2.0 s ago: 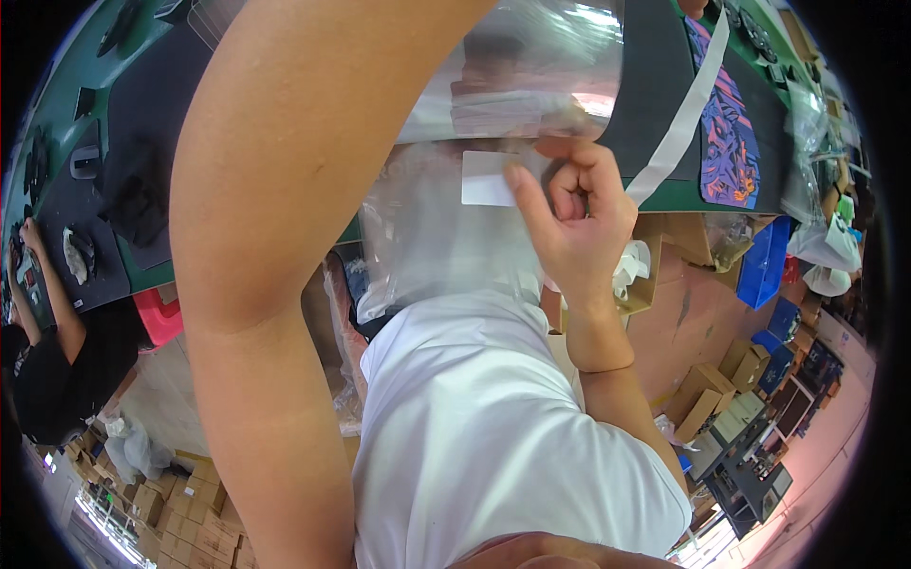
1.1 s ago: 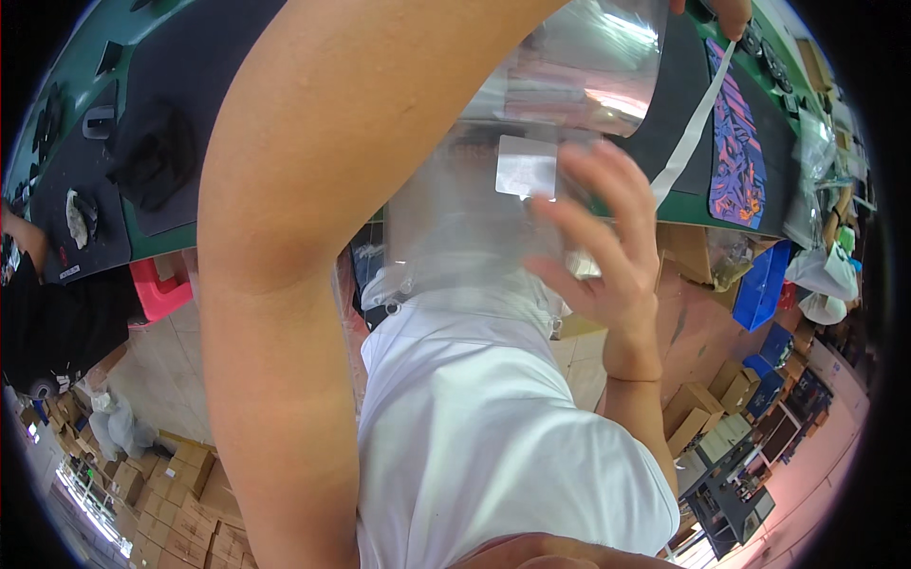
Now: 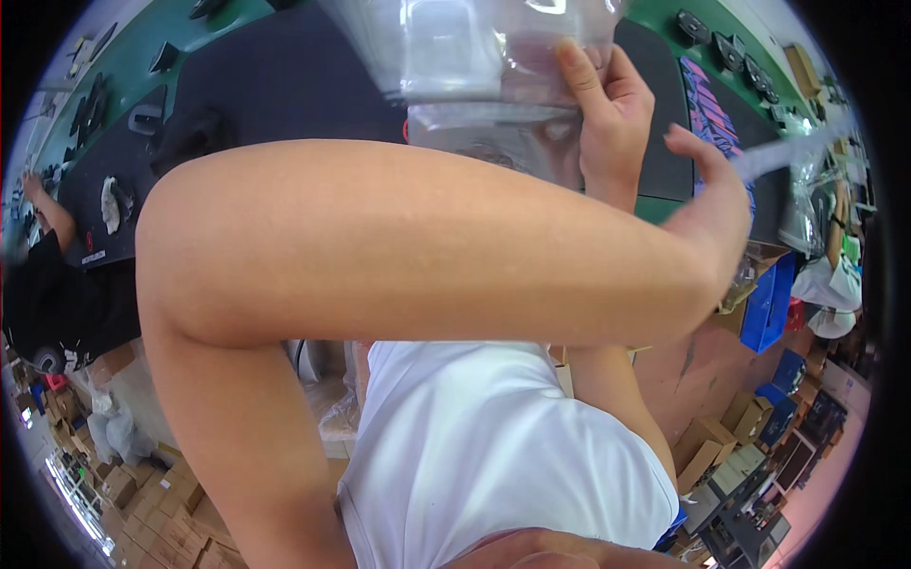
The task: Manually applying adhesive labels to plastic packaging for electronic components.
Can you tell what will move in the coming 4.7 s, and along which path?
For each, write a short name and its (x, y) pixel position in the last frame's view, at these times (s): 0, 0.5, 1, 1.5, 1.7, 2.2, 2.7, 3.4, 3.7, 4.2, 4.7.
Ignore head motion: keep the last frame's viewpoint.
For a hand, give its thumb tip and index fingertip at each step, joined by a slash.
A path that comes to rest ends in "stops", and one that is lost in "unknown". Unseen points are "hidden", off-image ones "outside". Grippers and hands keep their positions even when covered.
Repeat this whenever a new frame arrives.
long white label backing strip: (776, 154) (684, 136) (663, 87) (685, 125) (681, 134) (691, 149) (701, 128) (709, 149) (704, 147) (706, 153) (704, 144)
fanned stack of clear plastic bags: (477, 43) (502, 103) (528, 88) stops
small white adhesive label: hidden hidden hidden hidden hidden (780, 185) (520, 204) (514, 201) (515, 199) (515, 195) (522, 192)
left hand: (721, 246)/(729, 217) (687, 21)/(651, 5) (677, 22)/(696, 20) (715, 53)/(716, 32) (724, 61)/(721, 44) (787, 79)/(739, 36) unknown
right hand: (573, 48)/(573, 59) (560, 117)/(565, 115) (631, 124)/(637, 98) (785, 111)/(789, 103) (762, 77)/(764, 70) (787, 195)/(788, 195) (545, 202)/(563, 209) (536, 197)/(554, 202) (537, 190)/(551, 191) (498, 293)/(499, 204) (524, 319)/(500, 216)

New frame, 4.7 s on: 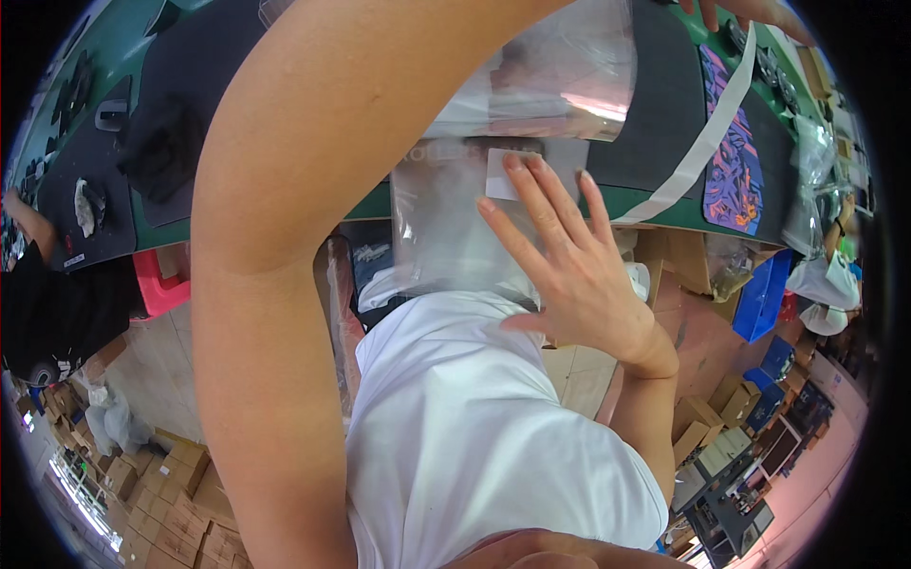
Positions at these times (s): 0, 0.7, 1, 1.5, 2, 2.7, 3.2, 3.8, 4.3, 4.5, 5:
long white label backing strip: (715, 128) (707, 123) (694, 106) (701, 128) (716, 133) (772, 183) (786, 157) (647, 54) (658, 77) (648, 78) outside
fanned stack of clear plastic bags: (541, 71) (541, 71) (541, 71) (541, 71) (507, 32) outside outside (485, 40) (529, 72) stops
clear plastic bag: (477, 220) (491, 203) (481, 209) (508, 130) (517, 133) hidden hidden hidden hidden hidden hidden
small white adhesive label: (511, 174) (522, 150) (510, 149) (518, 147) hidden hidden hidden hidden hidden hidden hidden
right hand: (516, 309)/(488, 203) (537, 302)/(526, 261) (545, 286)/(537, 266) (544, 171)/(562, 145) (497, 122)/(640, 5) (539, 52)/(548, 32) (583, 41)/(564, 32) (587, 126)/(583, 83) (745, 46)/(756, 36) (745, 36)/(742, 19) unknown

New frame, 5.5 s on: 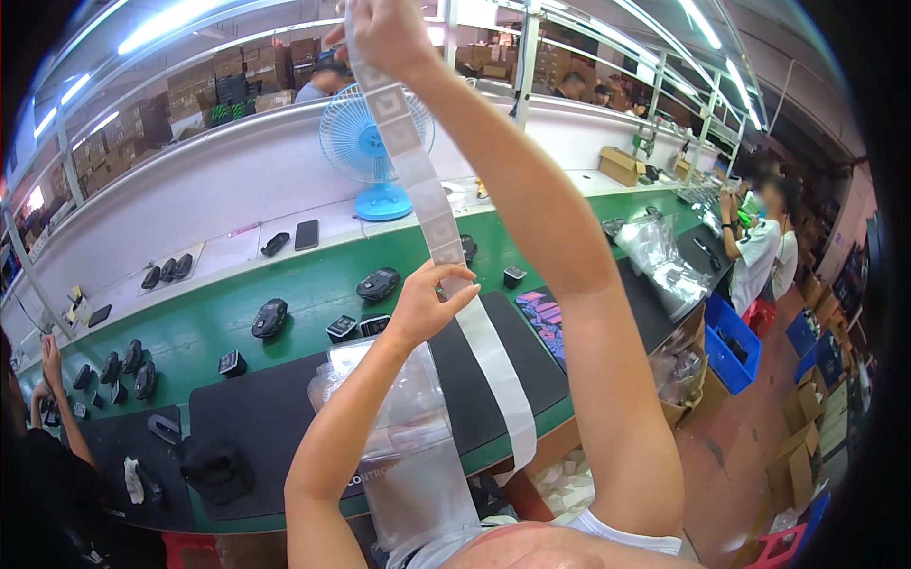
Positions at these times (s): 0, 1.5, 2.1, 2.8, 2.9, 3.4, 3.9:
long white label backing strip: (447, 256) (491, 371) (506, 378) stops
left hand: (474, 291)/(470, 277) (495, 327)/(483, 331) (505, 305)/(476, 315) (503, 322)/(476, 318) (501, 324)/(476, 320) (505, 322)/(480, 317) (502, 320)/(472, 322)
right hand: (349, 1)/(342, 21) (517, 314)/(523, 312) (455, 465)/(465, 463) (451, 459)/(459, 456) (453, 459)/(459, 453) (473, 538)/(437, 473) (470, 512)/(456, 508)

